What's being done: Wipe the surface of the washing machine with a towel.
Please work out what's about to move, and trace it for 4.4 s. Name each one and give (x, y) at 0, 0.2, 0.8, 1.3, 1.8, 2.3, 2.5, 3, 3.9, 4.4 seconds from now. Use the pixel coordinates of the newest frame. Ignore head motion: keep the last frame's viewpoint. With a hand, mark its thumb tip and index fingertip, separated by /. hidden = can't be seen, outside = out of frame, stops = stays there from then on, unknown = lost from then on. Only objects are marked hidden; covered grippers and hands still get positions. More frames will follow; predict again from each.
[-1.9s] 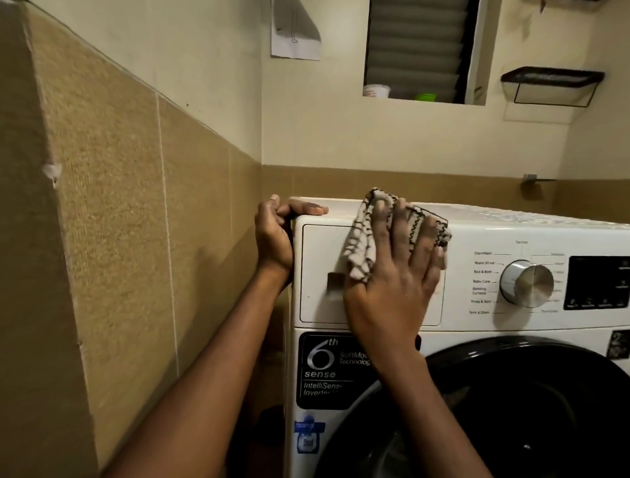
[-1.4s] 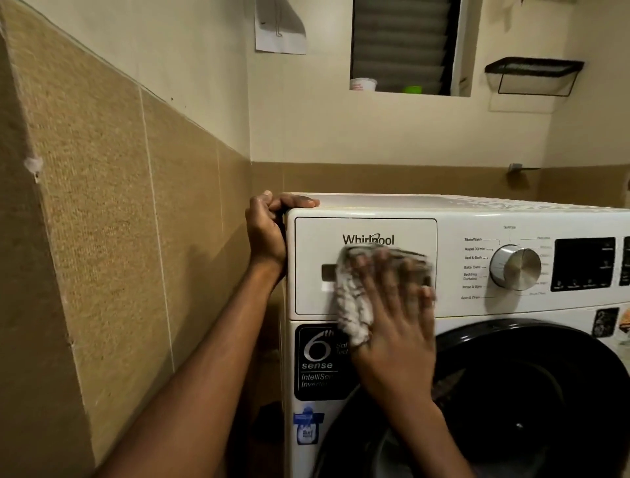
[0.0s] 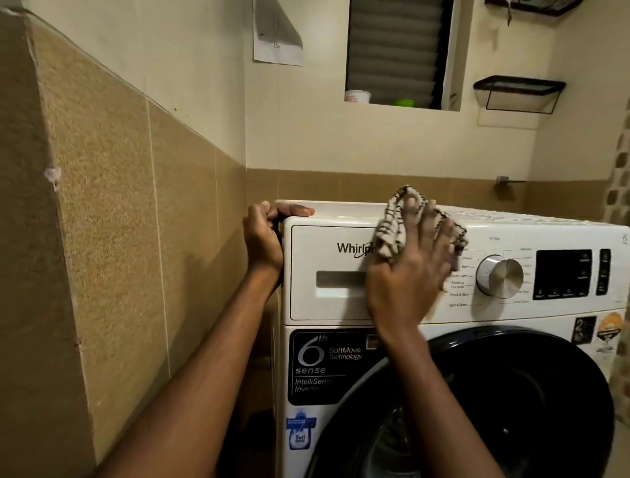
white towel with black checks: (415, 225) (331, 278) (410, 285) (403, 234) (331, 253) (344, 264) (392, 234) (368, 299) (431, 226) (389, 284)
right hand: (378, 251)/(418, 199) (307, 310)/(306, 256) (369, 301)/(430, 270) (366, 257)/(411, 206) (310, 291)/(312, 230) (329, 296)/(329, 243) (353, 258)/(393, 207) (343, 331)/(353, 280) (395, 245)/(436, 203) (347, 305)/(396, 263)

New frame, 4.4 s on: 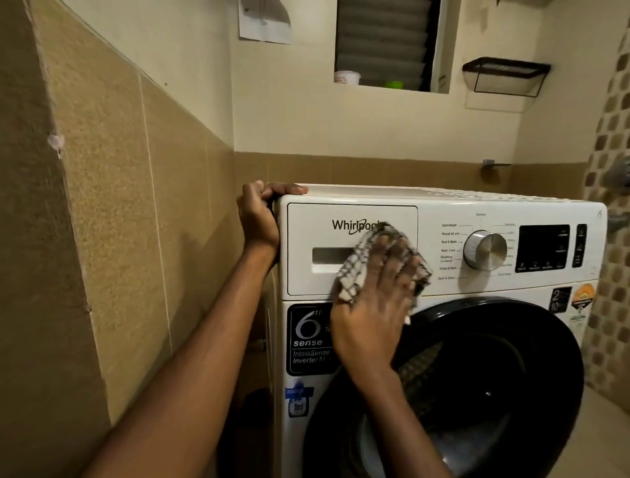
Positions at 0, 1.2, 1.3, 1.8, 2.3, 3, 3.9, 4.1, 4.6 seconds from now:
white towel with black checks: (382, 259) (331, 232) (329, 265) (359, 274) (360, 270) (360, 275) (347, 273) (342, 273) (351, 272)
right hand: (342, 280)/(389, 238) (306, 262)/(314, 203) (316, 297)/(306, 245) (350, 291)/(345, 256) (348, 283)/(352, 257) (347, 307)/(350, 260) (329, 308)/(341, 265) (317, 303)/(322, 253) (340, 303)/(347, 260)

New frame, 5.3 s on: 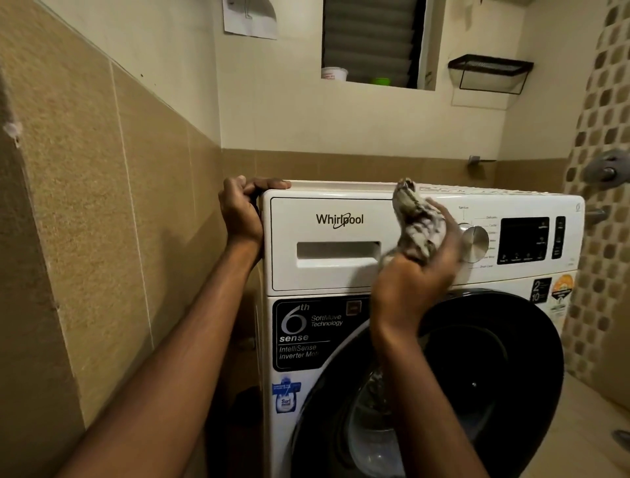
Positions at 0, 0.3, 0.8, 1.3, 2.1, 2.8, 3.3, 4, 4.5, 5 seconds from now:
white towel with black checks: (418, 222) (310, 243) (324, 220) (360, 190) outside outside outside hidden hidden hidden
left hand: (244, 182)/(284, 189) (245, 180)/(284, 190) (245, 180)/(282, 190) (278, 146)/(294, 180) outside outside outside unknown
right hand: (408, 250)/(428, 203) (296, 291)/(280, 224) (302, 260)/(300, 194) (354, 221)/(334, 172) outside outside outside unknown

